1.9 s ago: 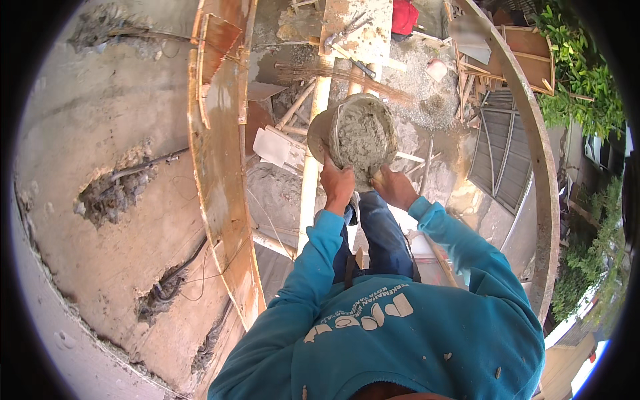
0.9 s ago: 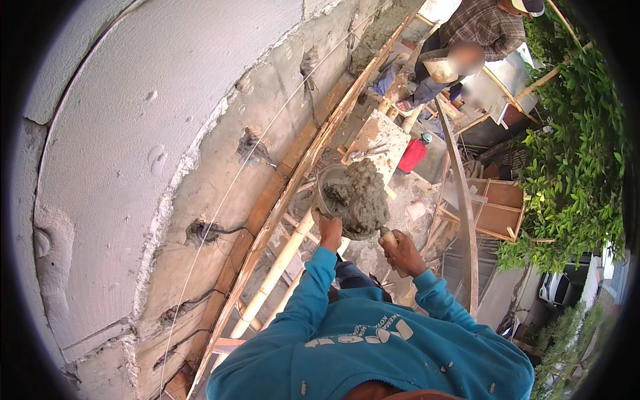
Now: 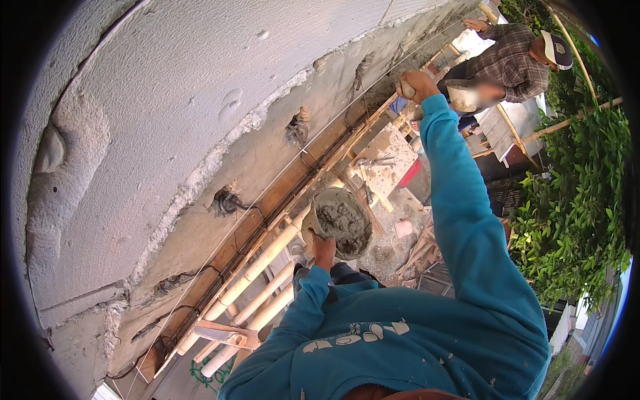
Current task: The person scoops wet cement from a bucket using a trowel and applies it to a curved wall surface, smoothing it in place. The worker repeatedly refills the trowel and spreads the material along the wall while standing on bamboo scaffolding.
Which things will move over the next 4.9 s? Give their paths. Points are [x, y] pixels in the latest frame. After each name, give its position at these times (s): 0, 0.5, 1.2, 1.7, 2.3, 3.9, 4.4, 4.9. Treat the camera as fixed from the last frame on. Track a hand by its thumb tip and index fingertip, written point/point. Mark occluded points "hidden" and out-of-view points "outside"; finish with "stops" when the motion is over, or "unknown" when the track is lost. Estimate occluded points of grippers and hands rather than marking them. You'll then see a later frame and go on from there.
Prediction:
cement-stained bucket: [339, 223] [351, 214] [367, 215] [363, 204] [372, 188] [380, 199] [386, 198] [382, 200]
wooden-handled trowel: [403, 84] [409, 208] [387, 231] [363, 228] [402, 218] [411, 236] [394, 221] [381, 231]
left hand: [330, 235]/[311, 229] [338, 229]/[321, 214] [351, 229]/[340, 206] [349, 220]/[337, 199] [365, 204]/[352, 188] [367, 215]/[357, 194] [368, 210]/[362, 188] [363, 213]/[353, 187]
right hand: [399, 73]/[399, 73] [426, 247]/[427, 225] [396, 260]/[402, 252] [365, 257]/[368, 244] [410, 257]/[412, 251] [427, 256]/[428, 255] [403, 246]/[410, 234] [382, 253]/[385, 245]

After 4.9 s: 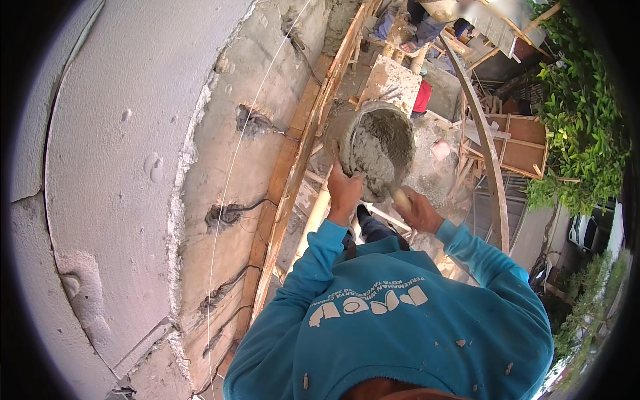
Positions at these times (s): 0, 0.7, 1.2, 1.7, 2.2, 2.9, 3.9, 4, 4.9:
cement-stained bucket: [374, 150] [368, 142] [377, 161] [370, 165] [372, 153] [380, 152] [367, 163] [370, 159] [373, 152]
wooden-handled trowel: [386, 181] [401, 142] outside outside [433, 60] [400, 182] [398, 160] [404, 140] [380, 183]
left hand: [359, 170]/[340, 149] [367, 160]/[344, 148] [370, 179]/[354, 169] [365, 184]/[347, 172] [365, 174]/[351, 162] [362, 169]/[354, 153] [355, 177]/[333, 150] [356, 175]/[338, 151] [348, 172]/[344, 144]
right hand: [394, 204]/[396, 194] [431, 172]/[427, 170] outside outside [470, 97]/[458, 88] [425, 193]/[415, 191] [447, 187]/[427, 167] [439, 177]/[425, 157] [392, 220]/[392, 197]

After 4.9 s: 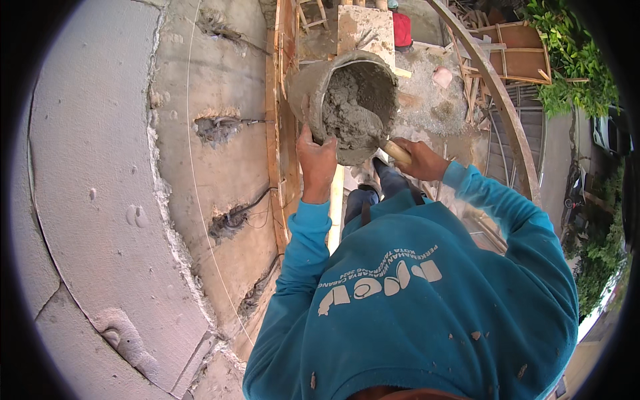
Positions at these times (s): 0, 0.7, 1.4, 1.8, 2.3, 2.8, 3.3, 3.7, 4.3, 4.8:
cement-stained bucket: [348, 106] [350, 103] [354, 102] [361, 116] [357, 100] [353, 93] [353, 97] [371, 98] [353, 93] [353, 85]
wooden-handled trowel: [372, 133] [369, 136] [332, 52] [262, 9] [375, 44] [365, 94] [379, 107] [409, 114] [373, 129] [381, 122]
left hand: [330, 136]/[315, 110] [333, 128]/[318, 107] [348, 121]/[329, 116] [361, 133]/[339, 127] [350, 124]/[334, 115] [333, 122]/[314, 105] [332, 123]/[307, 112] [346, 126]/[326, 106] [319, 128]/[310, 111] [331, 111]/[322, 102]
right hand: [398, 167]/[391, 143] [389, 165]/[380, 143] [384, 81]/[370, 75] [269, 18]/[269, 16] [428, 109]/[417, 76] [418, 124]/[392, 104] [427, 137]/[408, 111] [444, 139]/[432, 124] [400, 164]/[388, 140] [418, 162]/[404, 135]

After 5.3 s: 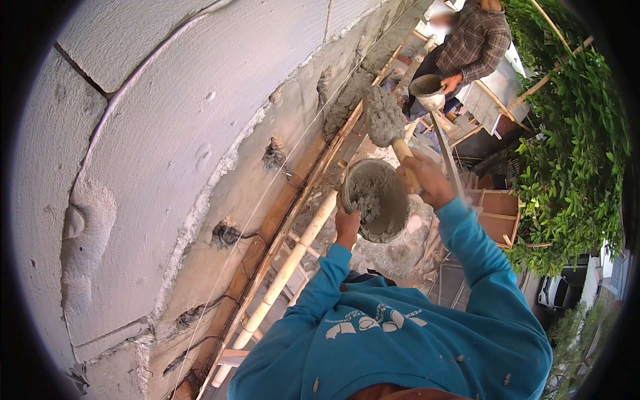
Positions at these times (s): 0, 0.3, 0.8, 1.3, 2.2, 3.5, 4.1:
cement-stained bucket: [375, 200] [372, 217] [370, 214] [369, 219] [369, 219] [365, 211] [366, 209]
wooden-handled trowel: [390, 132] [368, 91] [358, 89] [345, 92] [355, 104] [403, 233] [392, 210]
left hand: [355, 211]/[348, 197] [354, 230]/[345, 219] [356, 224]/[347, 215] [353, 231]/[341, 220] [354, 232]/[342, 218] [338, 225]/[328, 201] [336, 219]/[328, 196]
right hand: [402, 159]/[397, 154] [368, 91]/[368, 99] [362, 91]/[371, 99] [347, 88]/[359, 91] [372, 103]/[368, 92] [420, 265]/[413, 244] [402, 261]/[397, 237]

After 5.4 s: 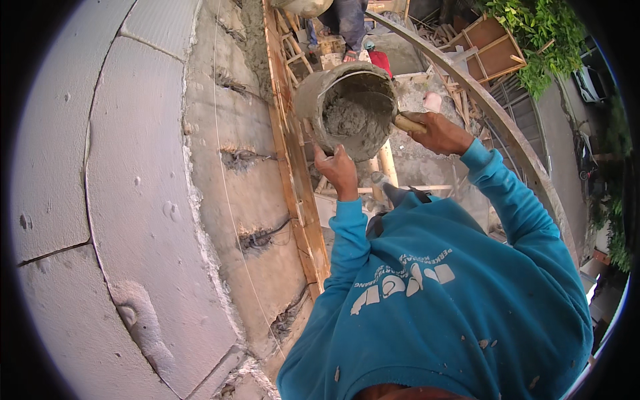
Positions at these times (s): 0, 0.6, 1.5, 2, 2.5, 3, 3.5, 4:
cement-stained bucket: [349, 110] [344, 117] [359, 142] [345, 132] [339, 124] [330, 125] [336, 116] [347, 113]
wooden-handled trowel: [385, 117] [356, 138] [255, 74] [318, 54] [358, 119] [360, 136] [364, 141] [381, 132]
left hand: [339, 143]/[315, 133] [320, 154]/[310, 144] [359, 160]/[334, 157] [340, 158]/[328, 153] [328, 156]/[316, 148] [325, 155]/[305, 148] [330, 149]/[312, 143] [331, 150]/[314, 139]
right hand: [412, 131]/[400, 111] [399, 160]/[383, 151] [258, 79]/[259, 78] [387, 105]/[362, 74] [400, 147]/[384, 132] [402, 158]/[387, 138] [395, 161]/[391, 150] [403, 161]/[395, 139]

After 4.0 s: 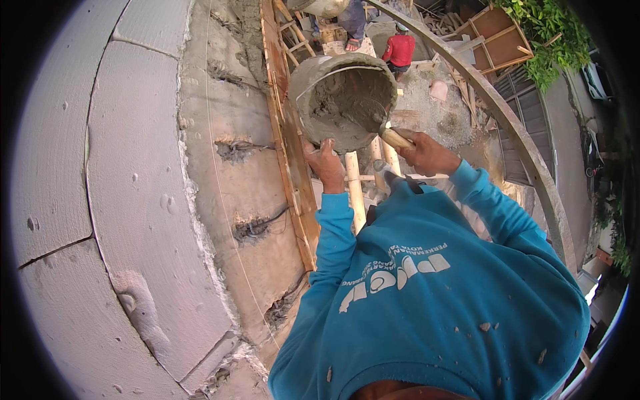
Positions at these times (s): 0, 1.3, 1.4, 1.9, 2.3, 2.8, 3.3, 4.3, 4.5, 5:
cement-stained bucket: [343, 102] [355, 152] [352, 160] [355, 152] [355, 159] [392, 146] [438, 144] hidden hidden hidden
wooden-handled trowel: [378, 121] [251, 51] [255, 44] [414, 125] [461, 217] [440, 234] [450, 229] [388, 116] [378, 123] [376, 136]
left hand: [328, 139]/[311, 128] [354, 164]/[343, 160] [350, 176]/[340, 172] [343, 169]/[341, 169] [342, 173]/[339, 174] [379, 157]/[375, 159] [366, 148]/[362, 148] [367, 272]/[367, 274] [372, 306]/[372, 309] [359, 353]/[362, 357]
right hand: [400, 151]/[392, 128] [248, 74]/[261, 56] [254, 81]/[262, 63] [415, 164]/[422, 144] [448, 234]/[459, 229] [433, 251]/[445, 243] [441, 246]/[451, 239] [406, 121]/[405, 121] [396, 118]/[394, 118] [395, 133]/[393, 130]

